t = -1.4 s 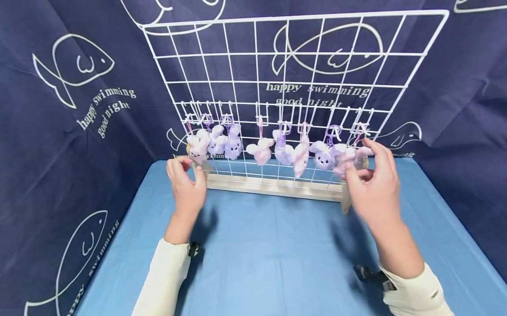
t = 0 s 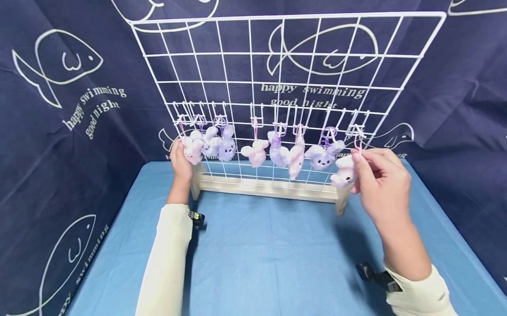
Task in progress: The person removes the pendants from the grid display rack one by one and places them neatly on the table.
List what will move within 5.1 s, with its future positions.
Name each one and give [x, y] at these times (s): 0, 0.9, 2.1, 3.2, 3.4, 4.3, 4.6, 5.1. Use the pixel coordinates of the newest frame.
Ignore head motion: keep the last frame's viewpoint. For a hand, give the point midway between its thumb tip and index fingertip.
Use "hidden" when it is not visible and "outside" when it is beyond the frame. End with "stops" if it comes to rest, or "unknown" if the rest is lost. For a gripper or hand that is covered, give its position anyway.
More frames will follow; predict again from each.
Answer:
pink plush bunny pendant: [345, 172] [334, 192] [322, 231] [320, 239] stops
right hand: [360, 153] [341, 177] [320, 216] [324, 221] [326, 212] [319, 200] [321, 191] [333, 172]

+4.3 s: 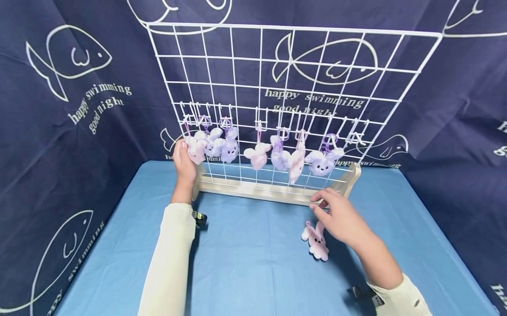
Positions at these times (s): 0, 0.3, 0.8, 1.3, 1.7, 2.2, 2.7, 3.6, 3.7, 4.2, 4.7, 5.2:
purple plush bunny pendant: [322, 162] [322, 162] [322, 162] [321, 167] [323, 169] [323, 171] [325, 172] [321, 182] [321, 182] [314, 189] [308, 195] [304, 202]
right hand: [317, 204] [319, 195] [331, 177] [330, 173] [330, 171] [331, 170] [332, 172] [328, 181] [328, 181] [322, 189] [317, 195] [312, 202]

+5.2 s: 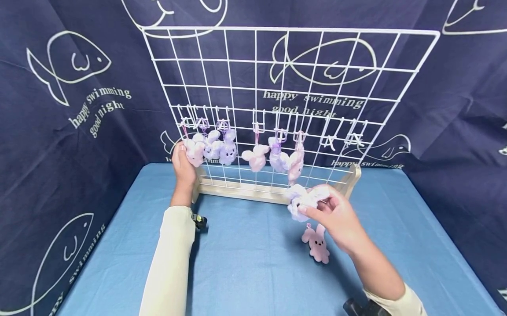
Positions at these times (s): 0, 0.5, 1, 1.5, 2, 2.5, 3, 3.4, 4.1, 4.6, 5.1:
purple plush bunny pendant: [303, 204] [300, 215] [299, 224] [297, 228] [295, 229] [294, 237] [293, 245] [295, 243] [295, 246] [296, 242] [296, 242]
right hand: [310, 204] [306, 213] [304, 223] [301, 226] [299, 227] [295, 232] [293, 239] [295, 238] [297, 235] [298, 196] [306, 181]

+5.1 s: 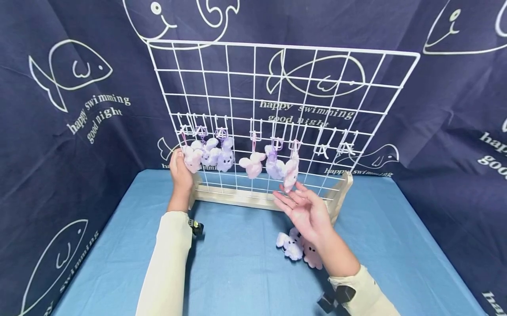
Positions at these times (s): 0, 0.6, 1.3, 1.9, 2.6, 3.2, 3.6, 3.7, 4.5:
pink plush bunny pendant: [291, 173] [293, 180] [292, 191] [295, 199] [287, 203] [275, 214] [271, 224] [270, 226] [270, 238]
right hand: [301, 187] [302, 187] [297, 193] [300, 199] [292, 206] [285, 208] [278, 219] [278, 220] [275, 227]

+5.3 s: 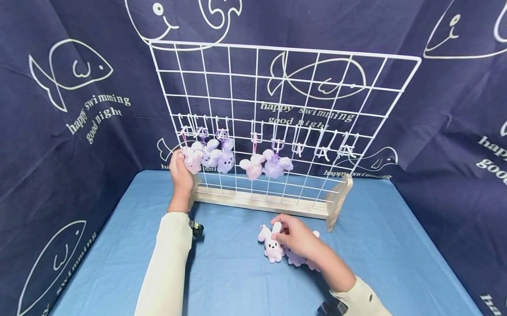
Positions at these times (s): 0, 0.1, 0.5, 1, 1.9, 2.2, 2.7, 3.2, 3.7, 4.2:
purple plush bunny pendant: [275, 165] [275, 165] [275, 165] [275, 165] [275, 165] [272, 172] [277, 172] [278, 172] [278, 173] [278, 179]
right hand: [277, 231] [277, 232] [277, 232] [277, 221] [286, 188] [284, 187] [285, 187] [286, 188] stops

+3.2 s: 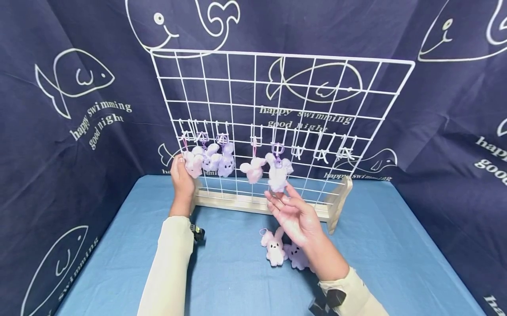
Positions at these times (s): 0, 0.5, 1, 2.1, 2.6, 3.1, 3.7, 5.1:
purple plush bunny pendant: [278, 175] [278, 176] [278, 182] [283, 189] [282, 193] [280, 198] [274, 205] [256, 230]
right hand: [286, 190] [291, 185] [288, 188] [295, 193] [295, 193] [293, 195] [279, 204] [260, 231]

